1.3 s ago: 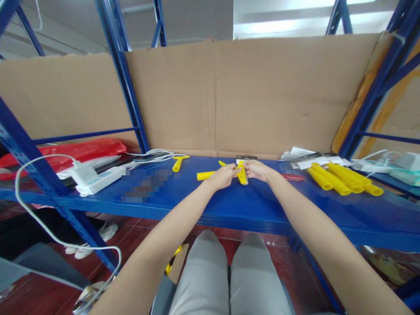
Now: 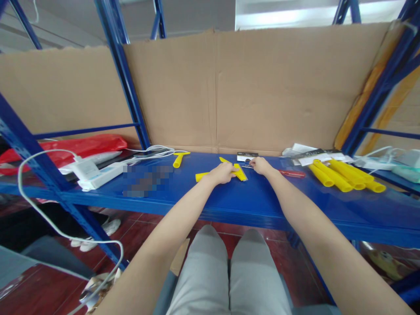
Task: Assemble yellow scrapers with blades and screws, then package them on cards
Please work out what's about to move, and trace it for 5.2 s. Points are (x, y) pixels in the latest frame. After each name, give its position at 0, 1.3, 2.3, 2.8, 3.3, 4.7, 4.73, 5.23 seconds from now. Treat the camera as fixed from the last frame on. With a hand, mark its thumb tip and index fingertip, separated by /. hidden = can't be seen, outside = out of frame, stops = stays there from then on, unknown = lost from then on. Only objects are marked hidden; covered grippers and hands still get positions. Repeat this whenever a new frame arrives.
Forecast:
yellow long-handled scraper: (220, 175) (220, 174) (219, 175) (219, 175) (219, 172) (212, 170) (212, 170) (206, 169)
right hand: (252, 165)/(248, 167) (249, 162)/(245, 163) (248, 170)/(236, 172) (251, 174)/(236, 174) (235, 167)/(234, 167) (232, 164)/(236, 167) (233, 163)/(236, 167) (255, 152)/(254, 154)

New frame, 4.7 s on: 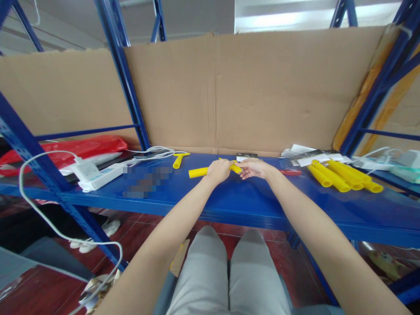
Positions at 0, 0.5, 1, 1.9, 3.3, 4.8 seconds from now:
yellow long-handled scraper: (211, 171) (205, 170) (206, 157) (211, 178) hidden (215, 180)
red-handled screwdriver: (282, 172) (282, 172) (270, 171) (268, 163) (260, 172) (263, 169)
left hand: (228, 167)/(234, 163) (223, 159)/(227, 155) (218, 147)/(221, 144) (220, 165)/(224, 163) unknown
right hand: (232, 164)/(236, 167) (254, 153)/(254, 154) (278, 169)/(281, 172) (273, 167)/(275, 167) (266, 176)/(268, 174) (252, 162)/(248, 161)

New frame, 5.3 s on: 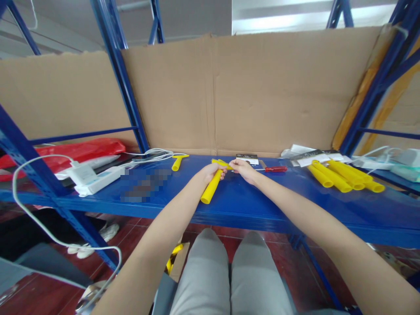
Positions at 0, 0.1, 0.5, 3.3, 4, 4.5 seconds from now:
right hand: (228, 165)/(230, 166) (228, 165)/(230, 166) (227, 165)/(231, 166) (265, 172)/(267, 171) (266, 172)/(267, 173) unknown

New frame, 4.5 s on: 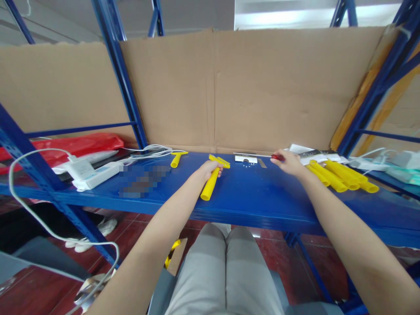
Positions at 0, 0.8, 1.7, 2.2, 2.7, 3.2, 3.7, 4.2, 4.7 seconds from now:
yellow long-handled scraper: (213, 179) (212, 179) (212, 179) (212, 179) (212, 179) (210, 177) (209, 174) (208, 157) (208, 150)
red-handled screwdriver: (258, 166) (258, 161) (258, 162) (259, 162) (255, 161) (253, 162) (250, 159) (251, 146) (247, 148)
left hand: (222, 167)/(225, 165) (222, 167)/(226, 165) (223, 167)/(225, 166) (224, 167)/(225, 165) (223, 166)/(223, 165) (220, 164)/(220, 165) (217, 161)/(217, 162) (215, 142)/(214, 147) (216, 137)/(214, 131)

